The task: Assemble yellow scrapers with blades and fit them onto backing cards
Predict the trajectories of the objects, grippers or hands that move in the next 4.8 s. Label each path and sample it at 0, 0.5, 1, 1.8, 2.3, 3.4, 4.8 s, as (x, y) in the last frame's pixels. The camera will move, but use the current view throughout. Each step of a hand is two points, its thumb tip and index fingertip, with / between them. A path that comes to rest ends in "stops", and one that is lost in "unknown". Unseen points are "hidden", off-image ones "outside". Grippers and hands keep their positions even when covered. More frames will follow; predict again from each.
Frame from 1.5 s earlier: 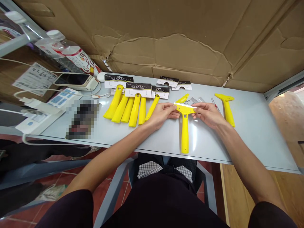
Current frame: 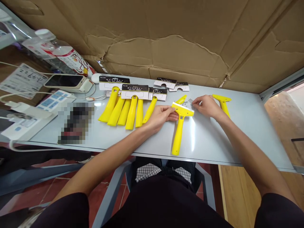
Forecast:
right hand: (196, 105)/(192, 106) (193, 106)/(191, 106) (188, 104)/(186, 106) (182, 106)/(179, 108) (182, 107)/(178, 109) (181, 108)/(176, 110) (211, 103)/(207, 102)

